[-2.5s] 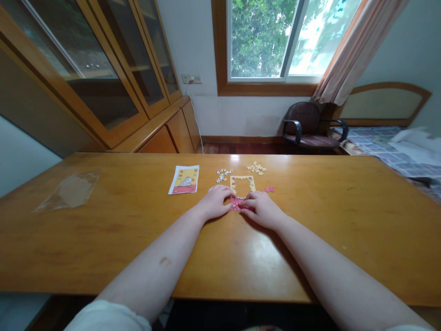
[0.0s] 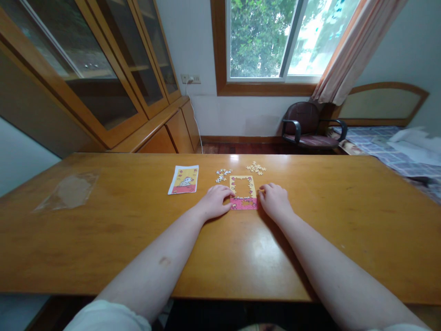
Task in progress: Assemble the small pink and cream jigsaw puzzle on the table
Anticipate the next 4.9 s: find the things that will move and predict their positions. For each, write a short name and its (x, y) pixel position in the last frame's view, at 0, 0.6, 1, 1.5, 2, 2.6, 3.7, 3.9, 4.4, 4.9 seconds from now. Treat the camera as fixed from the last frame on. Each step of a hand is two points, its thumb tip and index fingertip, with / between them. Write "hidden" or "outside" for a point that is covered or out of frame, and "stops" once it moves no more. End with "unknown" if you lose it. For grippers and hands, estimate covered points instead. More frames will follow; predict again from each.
pink puzzle piece: (266, 189) (267, 189) (264, 192) (261, 193) (255, 196) (253, 200) (247, 203) stops
right hand: (260, 192)/(259, 193) (267, 190)/(267, 190) (265, 191)/(267, 193) (263, 195)/(265, 196) (258, 196)/(257, 196) (256, 202)/(255, 204) (249, 204)/(248, 205) (248, 204)/(247, 205) stops

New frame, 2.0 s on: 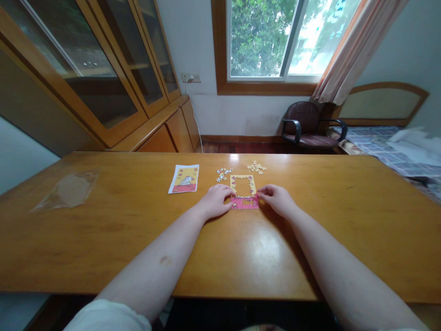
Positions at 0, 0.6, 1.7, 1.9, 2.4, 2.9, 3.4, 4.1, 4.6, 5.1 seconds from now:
pink puzzle piece: (256, 196) (254, 200) (248, 202) stops
right hand: (259, 196)/(258, 195) (257, 201)/(256, 203) (250, 203)/(249, 204) (249, 203)/(248, 205) (250, 205)/(247, 207) (249, 206)/(245, 206) (248, 207)/(244, 206) (271, 186)/(267, 187) (273, 190)/(275, 192) (266, 194)/(268, 197)

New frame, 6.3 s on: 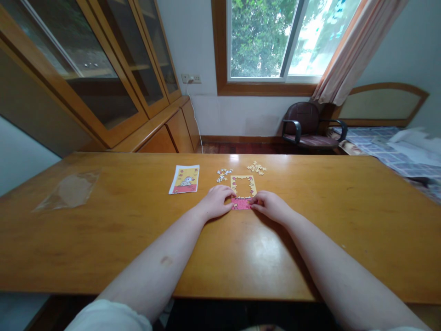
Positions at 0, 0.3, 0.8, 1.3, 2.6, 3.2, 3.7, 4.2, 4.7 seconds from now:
left hand: (232, 203)/(236, 198) (232, 203)/(236, 198) (232, 203)/(236, 198) (233, 204)/(236, 198) (232, 204)/(236, 198) (232, 201)/(236, 199) (228, 196)/(232, 196) (218, 188)/(220, 184) (210, 180)/(213, 178)
right hand: (252, 206)/(250, 206) (255, 205)/(251, 205) (259, 208)/(250, 209) (258, 206)/(250, 207) (258, 204)/(252, 206) (258, 205)/(252, 207) (261, 197)/(256, 194) (257, 193)/(254, 192) (258, 183)/(261, 189)

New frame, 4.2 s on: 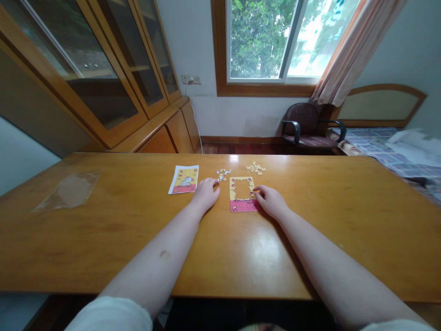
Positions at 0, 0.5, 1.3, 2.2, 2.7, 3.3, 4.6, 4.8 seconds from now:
left hand: (218, 188)/(220, 185) (210, 181)/(212, 178) (213, 178)/(212, 174) (220, 181)/(220, 179) (215, 178)/(214, 178) (217, 179)/(220, 179) (220, 181)/(221, 171) (220, 181)/(219, 170)
right hand: (256, 193)/(253, 193) (257, 183)/(260, 189) (255, 179)/(259, 185) stops

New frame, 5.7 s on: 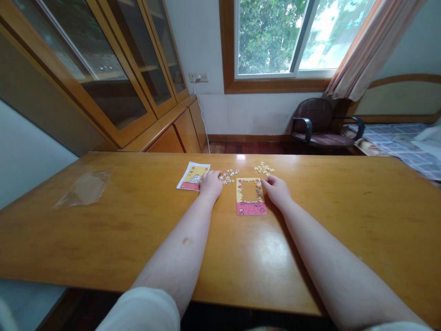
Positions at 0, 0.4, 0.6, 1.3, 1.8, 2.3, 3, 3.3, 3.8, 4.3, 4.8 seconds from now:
white patterned puzzle piece: hidden hidden hidden hidden hidden (225, 185) (225, 184) (224, 185) (245, 193) (250, 197) (247, 200)
left hand: (216, 180)/(221, 173) (223, 178)/(225, 176) (223, 177)/(225, 174) (223, 179)/(223, 179) (218, 179)/(224, 180) (217, 180)/(224, 177) (223, 184)/(224, 185) (224, 185)/(224, 185) (243, 192)/(245, 191) (249, 198)/(250, 195) (246, 200)/(246, 201)

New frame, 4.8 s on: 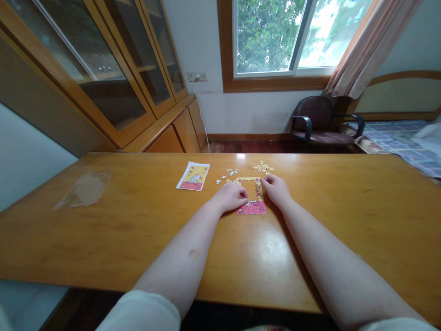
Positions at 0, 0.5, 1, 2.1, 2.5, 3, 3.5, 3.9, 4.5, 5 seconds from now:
right hand: (260, 179)/(265, 187) (260, 179)/(264, 187) (260, 179)/(263, 187) (260, 186)/(257, 183) (260, 186)/(257, 184) (260, 185)/(257, 184) (260, 185)/(257, 184) (260, 186)/(257, 184) (255, 190)/(254, 198) (255, 191)/(254, 198)

